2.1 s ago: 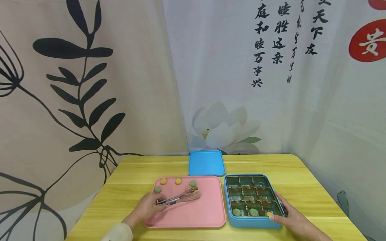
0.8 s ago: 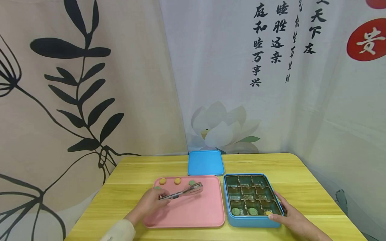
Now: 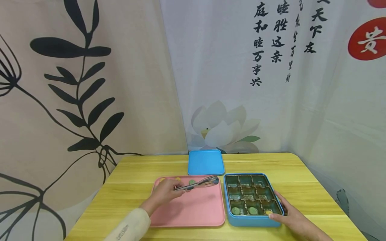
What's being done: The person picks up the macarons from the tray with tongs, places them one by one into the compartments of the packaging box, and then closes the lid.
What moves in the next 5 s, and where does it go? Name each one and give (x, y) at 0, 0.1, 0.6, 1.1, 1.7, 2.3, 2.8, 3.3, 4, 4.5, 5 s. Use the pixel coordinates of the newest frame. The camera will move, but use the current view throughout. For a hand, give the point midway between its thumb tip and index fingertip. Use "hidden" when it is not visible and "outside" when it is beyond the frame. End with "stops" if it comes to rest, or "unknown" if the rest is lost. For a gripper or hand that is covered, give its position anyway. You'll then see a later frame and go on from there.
metal tongs: (197, 185) (199, 184) (210, 185) (217, 188) (215, 186) (202, 180) (188, 178) (175, 180) (168, 186) (166, 191) (169, 193)
yellow macaron: (214, 180) (216, 179) (228, 180) (234, 185) (233, 198) stops
left hand: (181, 191) (184, 191) (195, 191) (200, 194) (198, 192) (188, 187) (174, 184) (161, 187) (154, 194) (154, 199) (156, 201)

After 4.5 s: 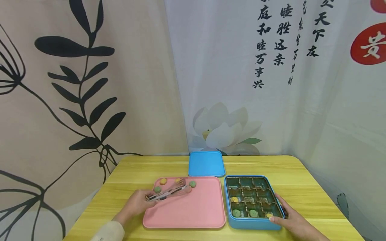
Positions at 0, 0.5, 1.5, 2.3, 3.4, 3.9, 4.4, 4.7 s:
metal tongs: (166, 192) (170, 194) (170, 193) (187, 186) (229, 188) (228, 186) (215, 179) (206, 175)
pink macaron: (188, 189) (188, 189) (187, 189) (205, 182) (248, 187) (249, 200) stops
left hand: (154, 200) (156, 201) (156, 201) (172, 193) (212, 194) (209, 192) (200, 185) (192, 183)

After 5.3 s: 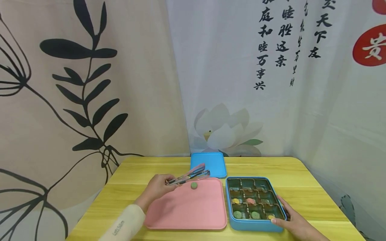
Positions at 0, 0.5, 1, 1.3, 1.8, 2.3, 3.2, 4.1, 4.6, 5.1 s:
metal tongs: (188, 177) (177, 181) (173, 186) (175, 189) (176, 190) (177, 190) (178, 188) (201, 180) (221, 181) (238, 187)
green macaron: (194, 185) (194, 185) (194, 185) (194, 185) (194, 185) (193, 184) (194, 182) (217, 175) (238, 177) (255, 183)
left hand: (174, 184) (164, 189) (160, 195) (162, 197) (164, 198) (163, 198) (165, 195) (186, 187) (204, 187) (218, 191)

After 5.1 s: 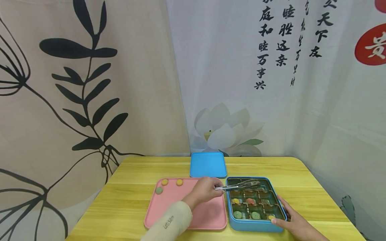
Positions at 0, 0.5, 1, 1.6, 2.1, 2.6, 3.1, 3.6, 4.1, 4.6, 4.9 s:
metal tongs: (238, 187) (248, 191) (243, 187) (214, 177) (184, 173) (163, 180) (159, 187) (161, 190) stops
green macaron: (255, 183) (266, 192) (267, 202) stops
left hand: (218, 191) (229, 195) (225, 192) (199, 183) (172, 182) (151, 189) (146, 197) (149, 199) (150, 200) stops

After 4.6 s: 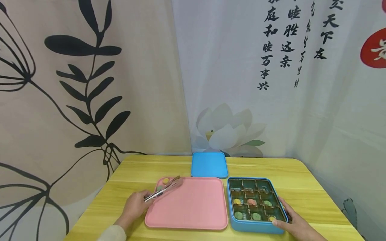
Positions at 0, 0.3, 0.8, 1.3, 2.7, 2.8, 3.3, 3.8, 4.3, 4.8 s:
metal tongs: (163, 190) (163, 190) (164, 189) (172, 186) (215, 181) (217, 182) (220, 184) (217, 181) (206, 179) (190, 178)
yellow macaron: (179, 181) (178, 182) (179, 180) (188, 177) (231, 175) (233, 177) (235, 189) stops
left hand: (150, 199) (149, 201) (150, 199) (158, 195) (199, 189) (201, 189) (204, 191) (202, 189) (193, 186) (178, 187)

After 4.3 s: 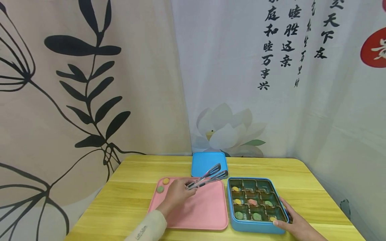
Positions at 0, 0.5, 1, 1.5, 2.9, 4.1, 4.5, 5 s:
metal tongs: (206, 179) (190, 178) (175, 177) (161, 180) (149, 187) (153, 189) (155, 189) (161, 186)
yellow macaron: (166, 181) (166, 181) (166, 181) (166, 181) (166, 181) (168, 181) (171, 181) (177, 178)
left hand: (193, 187) (179, 187) (165, 187) (151, 189) (136, 197) (140, 199) (142, 199) (148, 196)

